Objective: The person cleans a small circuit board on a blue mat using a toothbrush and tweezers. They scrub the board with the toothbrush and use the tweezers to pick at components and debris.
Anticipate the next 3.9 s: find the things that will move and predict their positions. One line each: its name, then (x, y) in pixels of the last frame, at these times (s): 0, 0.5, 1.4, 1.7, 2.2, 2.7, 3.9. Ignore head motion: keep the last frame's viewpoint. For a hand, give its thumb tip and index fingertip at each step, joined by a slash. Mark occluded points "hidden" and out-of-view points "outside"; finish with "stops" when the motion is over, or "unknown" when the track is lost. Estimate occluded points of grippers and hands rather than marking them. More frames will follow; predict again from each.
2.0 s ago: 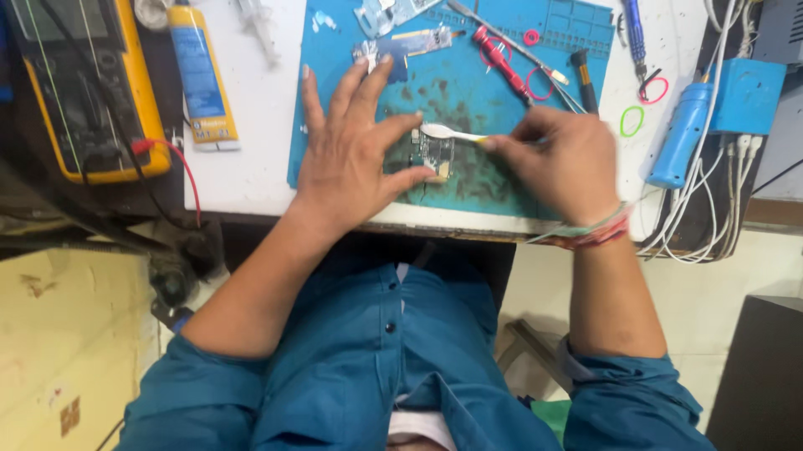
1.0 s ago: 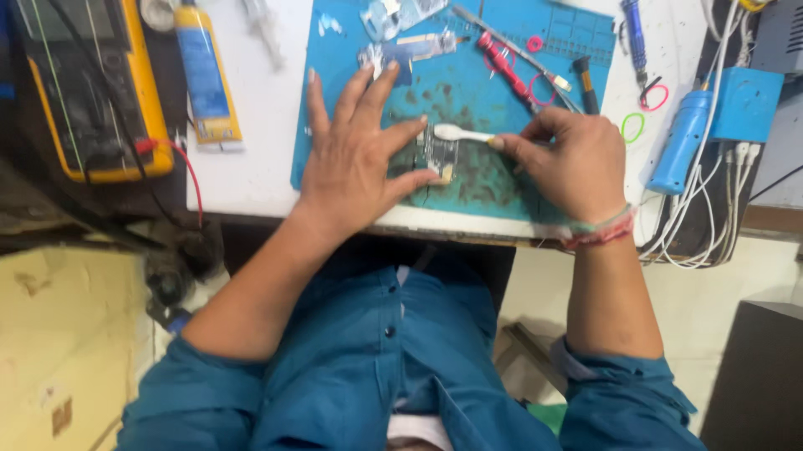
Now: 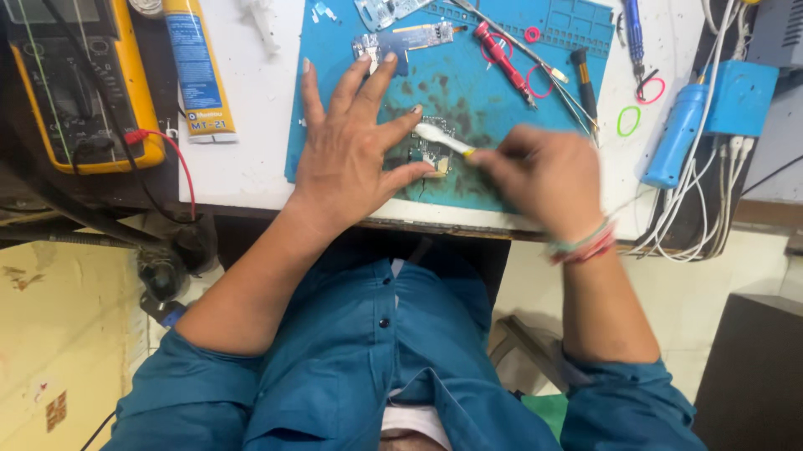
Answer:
white and yellow toothbrush: (478, 157) (476, 150) (514, 126) (508, 128) (503, 140) (496, 134) (486, 133)
left hand: (435, 175)/(418, 115) (432, 176)/(415, 117) (434, 173)/(415, 115) (442, 180)/(405, 118) (439, 171)/(417, 113) (422, 171)/(410, 118) (419, 168)/(414, 117)
right hand: (482, 152)/(510, 152) (481, 148)/(512, 153) (505, 127)/(538, 132) (510, 126)/(533, 137) (463, 121)/(463, 108) (454, 142)/(440, 130) (463, 146)/(442, 138)

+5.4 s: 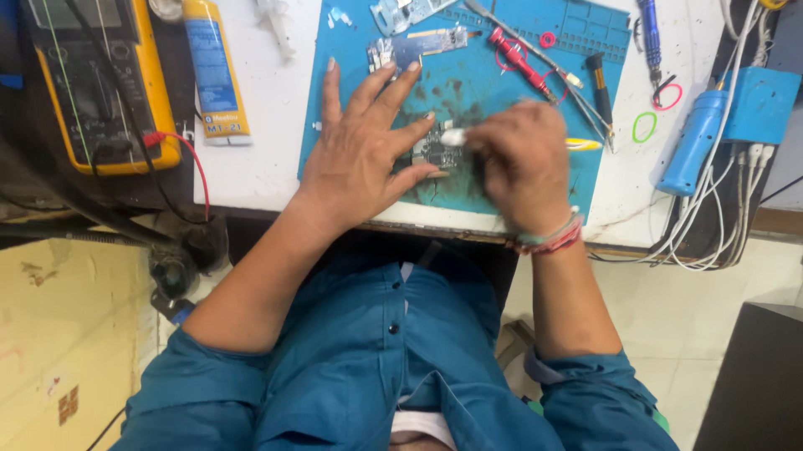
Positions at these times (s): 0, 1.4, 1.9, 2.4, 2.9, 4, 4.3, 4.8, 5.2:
white and yellow toothbrush: (522, 142) (623, 116) (649, 59) (641, 61) stops
metal tweezers: (590, 113) (590, 113) (590, 113) (586, 103) (576, 104) (501, 177) stops
right hand: (478, 145)/(465, 136) (592, 93)/(577, 80) (677, 86)/(682, 70) (582, 120)/(591, 110) (547, 114)/(553, 100) (480, 166)/(484, 151) (474, 168)/(475, 154) stops

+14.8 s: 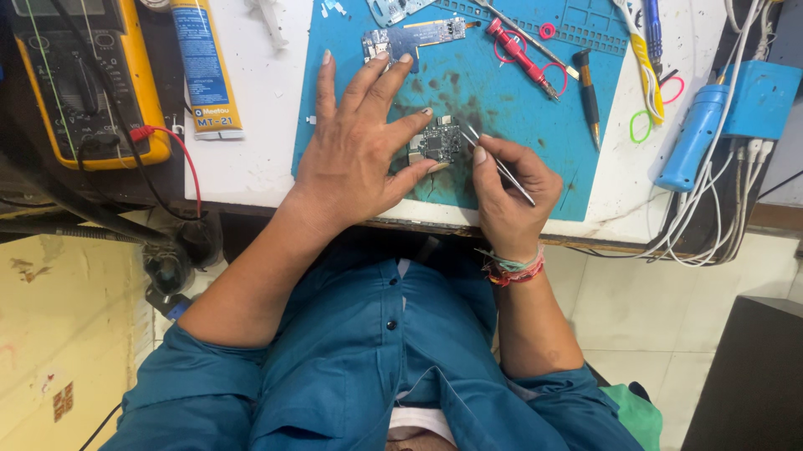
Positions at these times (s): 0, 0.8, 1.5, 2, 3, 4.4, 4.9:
right hand: (482, 153)/(483, 141) (480, 156)/(482, 146) (472, 164)/(472, 154) stops

